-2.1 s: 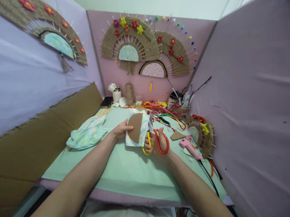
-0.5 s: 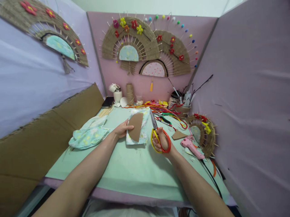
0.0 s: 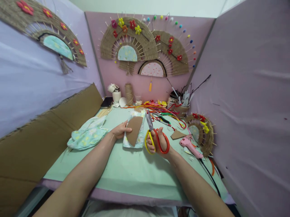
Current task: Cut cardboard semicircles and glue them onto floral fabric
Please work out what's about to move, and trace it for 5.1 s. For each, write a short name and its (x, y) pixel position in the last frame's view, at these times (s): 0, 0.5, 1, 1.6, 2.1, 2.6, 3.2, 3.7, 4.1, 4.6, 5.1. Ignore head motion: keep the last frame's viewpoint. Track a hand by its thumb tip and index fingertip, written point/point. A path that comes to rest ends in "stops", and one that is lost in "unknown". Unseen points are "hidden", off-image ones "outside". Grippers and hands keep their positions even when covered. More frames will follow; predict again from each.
scissors with red and yellow handles: (154, 135) (157, 135) (164, 130) (158, 130) (162, 132) stops
brown cardboard semicircle: (134, 130) (134, 131) (134, 129) (133, 120) (143, 124) (149, 126) (147, 126) (145, 126) stops
small floral fabric piece: (141, 133) (142, 134) (141, 133) (135, 128) (138, 130) (131, 121) (142, 134) (147, 136) (126, 122) (121, 121) (121, 121)
pale floral fabric rectangle: hidden hidden hidden hidden hidden hidden hidden hidden (157, 134) (156, 145) (152, 132)
left hand: (131, 131)/(136, 122) (131, 132)/(136, 124) (131, 130)/(135, 122) (133, 122)/(134, 116) (141, 124)/(141, 120) (130, 116)/(130, 111) (141, 124)/(141, 123) (139, 124)/(136, 125) (120, 114)/(119, 115) (142, 123)/(147, 131) (136, 121)/(135, 119)
right hand: (161, 125)/(149, 138) (164, 124)/(150, 136) (162, 122)/(160, 131) (159, 128)/(160, 127) (148, 132)/(152, 135) (154, 129)/(157, 130) (151, 130)/(152, 129) (156, 128)/(156, 127) (162, 125)/(161, 123) (158, 134)/(152, 131) (160, 125)/(154, 123)

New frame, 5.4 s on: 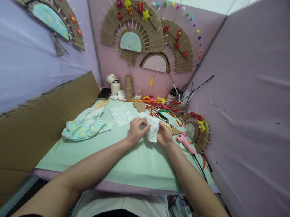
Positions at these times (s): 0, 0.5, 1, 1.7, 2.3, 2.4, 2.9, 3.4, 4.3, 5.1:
pale floral fabric rectangle: (152, 128) (151, 128) (155, 126) (145, 144) (141, 133) (140, 142) (142, 146) (136, 145) (136, 145) (133, 157)
left hand: (149, 125)/(145, 127) (143, 121)/(144, 125) outside (141, 127)/(140, 128) (129, 124)/(130, 122) (127, 131)/(128, 129) (127, 135)/(126, 135) (125, 123)/(125, 122) (131, 135)/(128, 129) (124, 141)/(122, 138)
right hand: (158, 121)/(153, 119) (158, 121)/(153, 119) (164, 120)/(160, 118) (153, 133)/(151, 133) (155, 126)/(152, 126) (151, 129)/(151, 132) (153, 131)/(156, 135) (150, 126)/(154, 130) (141, 124)/(150, 117) (146, 141)/(148, 142)

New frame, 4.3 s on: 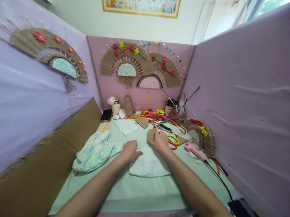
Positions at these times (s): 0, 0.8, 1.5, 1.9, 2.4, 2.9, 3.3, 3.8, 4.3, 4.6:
brown cardboard semicircle: (151, 135) (151, 135) (151, 135) (153, 134) (151, 131) (144, 137) (147, 148) (147, 149) (145, 148) (145, 148)
brown cardboard semicircle: (142, 122) (142, 122) (142, 122) (142, 122) (142, 122) (142, 122) (142, 122) (142, 122) (142, 121) (151, 128)
pale floral fabric rectangle: (149, 162) (152, 176) (146, 157) stops
left hand: (142, 152)/(138, 147) (141, 160)/(137, 157) (141, 144)/(141, 144) (149, 163)/(149, 148) (137, 131)/(145, 138) (138, 135)/(140, 134) (142, 144)/(144, 141) (143, 146)/(143, 143) (143, 149)/(145, 146) (142, 150)/(145, 146)
right hand: (149, 139)/(156, 131) (161, 156)/(163, 157) (158, 136)/(160, 135) (155, 138)/(160, 132) (156, 135)/(155, 136) (148, 143)/(152, 128) (168, 129)/(169, 126) (153, 126)/(153, 125) (141, 122)/(144, 116) (149, 122)/(150, 118)

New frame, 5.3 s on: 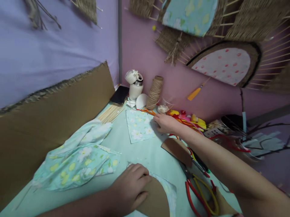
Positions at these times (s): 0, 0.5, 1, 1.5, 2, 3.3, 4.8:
clear plastic protractor: hidden hidden (167, 146) (146, 201) (147, 199) (146, 198) (150, 195)
left hand: (144, 192)/(154, 181) (145, 194)/(153, 183) (142, 182)/(154, 177) (140, 190)/(152, 169) (137, 211)/(156, 184) outside outside
right hand: (158, 126)/(155, 122) (161, 124)/(162, 119) (174, 154)/(169, 147) outside/(149, 197) outside/(152, 198) outside/(150, 201) (171, 206)/(164, 197)

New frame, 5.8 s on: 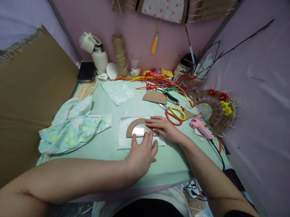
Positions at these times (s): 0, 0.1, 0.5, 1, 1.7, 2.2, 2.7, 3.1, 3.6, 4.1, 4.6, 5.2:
right hand: (152, 129)/(145, 125) (152, 129)/(145, 125) (152, 129)/(144, 125) (152, 129)/(144, 125) (152, 128)/(144, 125) (152, 129)/(144, 125) (169, 111)/(164, 108) (168, 111)/(163, 110) (184, 104)/(180, 102) (175, 99)/(172, 98) (182, 103)/(177, 99) (149, 100)/(149, 101)

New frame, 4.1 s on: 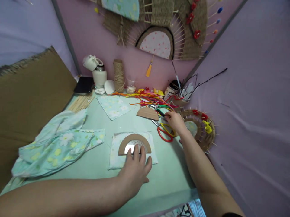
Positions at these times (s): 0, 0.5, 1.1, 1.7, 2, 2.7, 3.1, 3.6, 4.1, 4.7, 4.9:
pen with red cap: hidden hidden (150, 116) (127, 137) (127, 138) (126, 138) (126, 139) (127, 138) (126, 138) (128, 136) (130, 134)
right hand: (167, 116)/(164, 116) (173, 120)/(169, 117) (145, 118)/(145, 118) (122, 140)/(125, 143) (122, 141)/(125, 144) (122, 143)/(124, 145) (122, 144)/(124, 146) (121, 141)/(125, 144) (122, 143)/(124, 145) (123, 139)/(125, 142) (124, 137)/(127, 140)

